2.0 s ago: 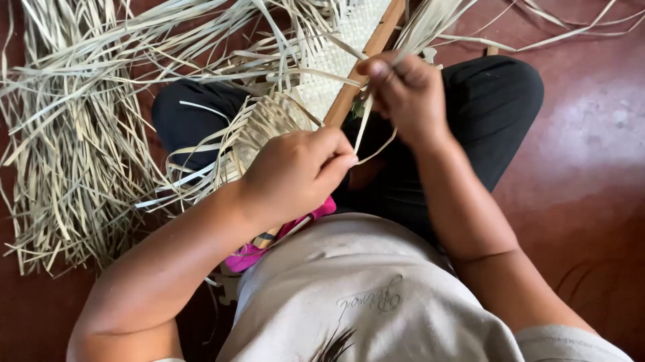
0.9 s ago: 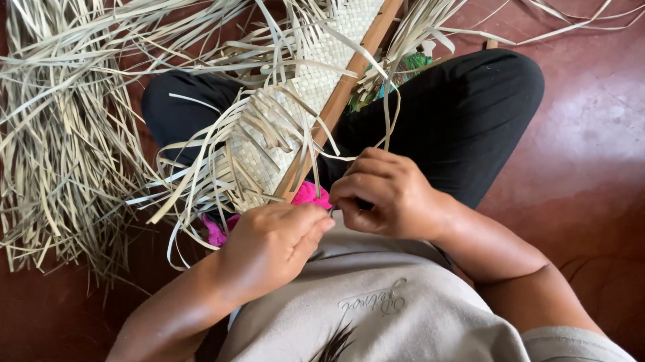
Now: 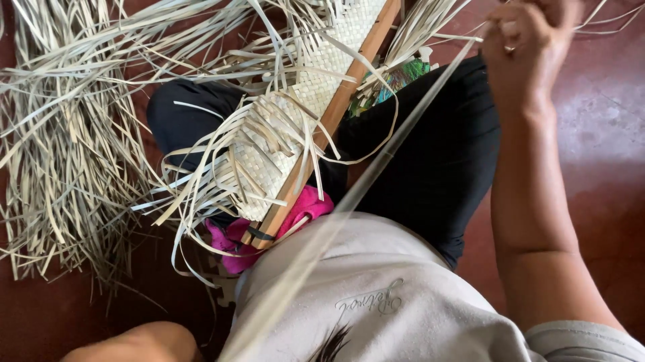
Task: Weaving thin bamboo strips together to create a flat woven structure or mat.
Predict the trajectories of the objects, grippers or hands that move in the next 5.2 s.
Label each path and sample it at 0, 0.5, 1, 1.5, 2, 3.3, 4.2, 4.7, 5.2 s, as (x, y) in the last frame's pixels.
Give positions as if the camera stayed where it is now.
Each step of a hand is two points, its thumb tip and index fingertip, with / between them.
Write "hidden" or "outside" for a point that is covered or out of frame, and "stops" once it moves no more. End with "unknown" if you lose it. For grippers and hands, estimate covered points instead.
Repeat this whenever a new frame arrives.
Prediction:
long thin bamboo strip: (358, 191) (403, 144) (431, 84) (464, 83) (468, 86) (399, 154) (368, 131) (357, 47) (313, 40)
woven bamboo mat with wooden bar: (302, 103) (302, 103) (302, 103) (302, 103) (302, 103) (302, 103) (302, 103) (302, 103) (287, 101)
left hand: (193, 346)/(203, 349) (381, 146)/(386, 115) (306, 71)/(308, 68) (339, 102)/(323, 103) (325, 105)/(320, 111) (376, 127)/(370, 116) (380, 93)/(375, 97) (253, 64)/(195, 73) (285, 107)/(281, 96)
right hand: (498, 26)/(494, 18) (395, 131)/(404, 120) (463, 89)/(455, 95) (343, 109)/(343, 99) (339, 108)/(338, 112) (375, 80)/(379, 81) (353, 178)/(348, 173) (339, 84)/(336, 94) (307, 73)/(297, 63)

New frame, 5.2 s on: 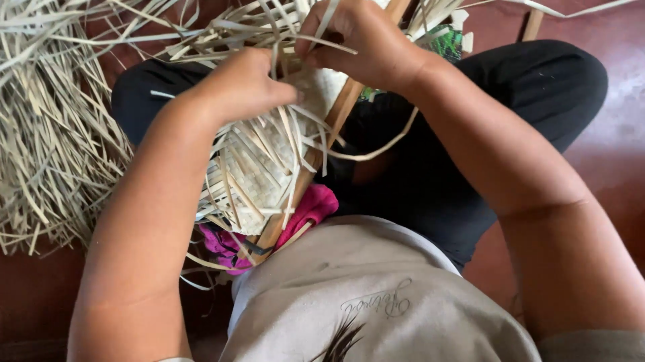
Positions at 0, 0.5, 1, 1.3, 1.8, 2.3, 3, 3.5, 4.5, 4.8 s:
long thin bamboo strip: (324, 22) (295, 23) (276, 38) (276, 36) hidden hidden hidden hidden hidden hidden
woven bamboo mat with wooden bar: (297, 113) (296, 110) (299, 99) (301, 95) (307, 83) (311, 99) (300, 109) (292, 118) (284, 119) (282, 118)
left hand: (290, 98)/(284, 83) (288, 103)/(272, 93) (285, 103)/(273, 93) (289, 100)/(270, 91) (284, 102)/(279, 98) (281, 93)/(291, 97) (288, 97)/(293, 90) (290, 96)/(294, 89) (285, 88)/(284, 98) (286, 88)/(284, 99)
right hand: (316, 62)/(305, 51) (309, 58)/(283, 46) (301, 66)/(272, 65) (302, 75)/(280, 71) (298, 70)/(283, 26) (311, 89)/(310, 72) (328, 126)/(335, 119) (326, 118)/(324, 115) (318, 91)/(320, 82) (313, 88)/(314, 80)

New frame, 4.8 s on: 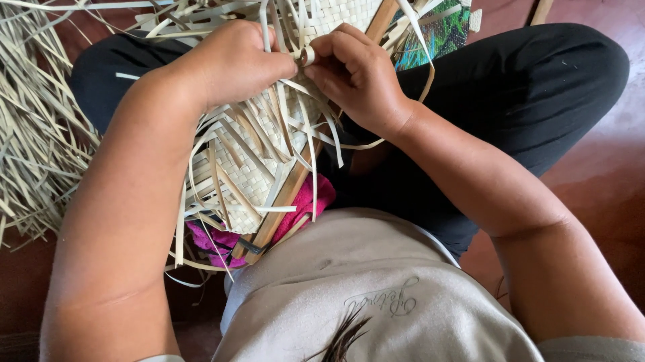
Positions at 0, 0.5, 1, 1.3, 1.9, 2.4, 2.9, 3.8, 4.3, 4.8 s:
left hand: (284, 68)/(281, 80) (282, 70)/(289, 71) (286, 72)/(290, 77) (289, 70)/(287, 80) (287, 66)/(286, 72) (286, 66)/(287, 75) (283, 74)/(282, 81) (284, 83)/(282, 83) (289, 86)/(273, 78) (289, 87)/(286, 73)
right hand: (314, 68)/(316, 60) (307, 73)/(310, 62) (304, 59)/(309, 58) (305, 65)/(311, 47) (316, 97)/(303, 81) (316, 103)/(299, 75) (302, 49)/(305, 42) (312, 86)/(306, 64) (337, 125)/(331, 122) (320, 111)/(324, 114)

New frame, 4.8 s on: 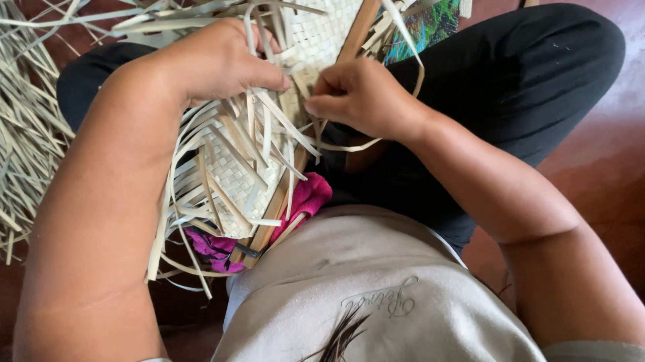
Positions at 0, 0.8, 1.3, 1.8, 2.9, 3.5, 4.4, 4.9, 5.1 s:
left hand: (282, 85)/(278, 71) (278, 88)/(268, 81) (277, 70)/(258, 73) (271, 46)/(264, 51) outside/(258, 7) (266, 74)/(274, 58) (278, 100)/(275, 79) (279, 102)/(273, 81) (282, 100)/(279, 79)
right hand: (314, 108)/(318, 112) (338, 114)/(334, 106) (354, 125)/(353, 117) (349, 136)/(337, 128) (279, 50)/(287, 41) (278, 38)/(282, 27) (326, 100)/(330, 83) (330, 102)/(338, 86) (334, 120)/(335, 112)

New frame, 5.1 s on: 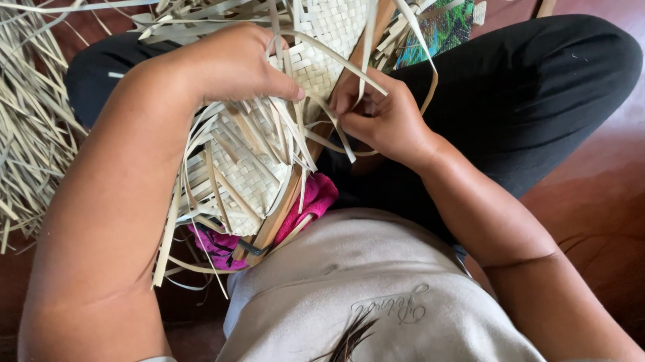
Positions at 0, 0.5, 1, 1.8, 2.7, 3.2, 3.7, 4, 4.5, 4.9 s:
left hand: (290, 98)/(287, 77) (294, 78)/(269, 63) (292, 75)/(287, 72) (280, 65)/(293, 68) (279, 69)/(282, 69) (282, 77)/(275, 57) (281, 88)/(285, 69) (280, 89)/(287, 70) (282, 86)/(277, 77) (286, 85)/(274, 76)
right hand: (342, 120)/(343, 111) (329, 78)/(332, 68) (322, 83)/(318, 67) (316, 83)/(311, 71) (333, 60)/(326, 47) (315, 92)/(311, 84) (317, 87)/(316, 85) (320, 82)/(319, 75) (319, 108)/(312, 99) (335, 89)/(331, 103)

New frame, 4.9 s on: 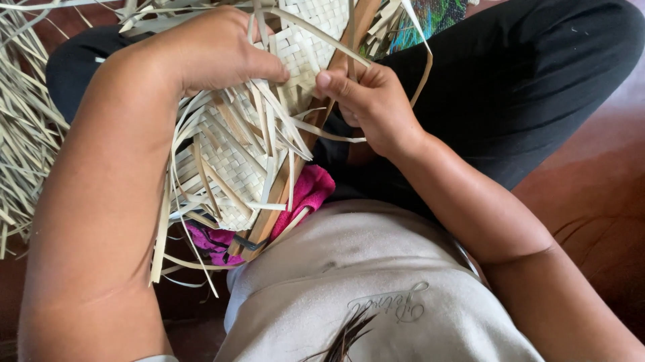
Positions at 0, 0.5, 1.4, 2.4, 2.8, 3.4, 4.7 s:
left hand: (277, 77)/(265, 69) (284, 74)/(257, 74) (287, 61)/(256, 66) (280, 60)/(280, 68) (283, 59)/(281, 70) (280, 66)/(277, 67) (280, 66)/(284, 74)
right hand: (326, 78)/(323, 94) (323, 92)/(321, 108) (310, 90)/(313, 105) (306, 96)/(313, 105) (307, 96)/(316, 106) (304, 99)/(318, 104) (302, 78)/(314, 69)

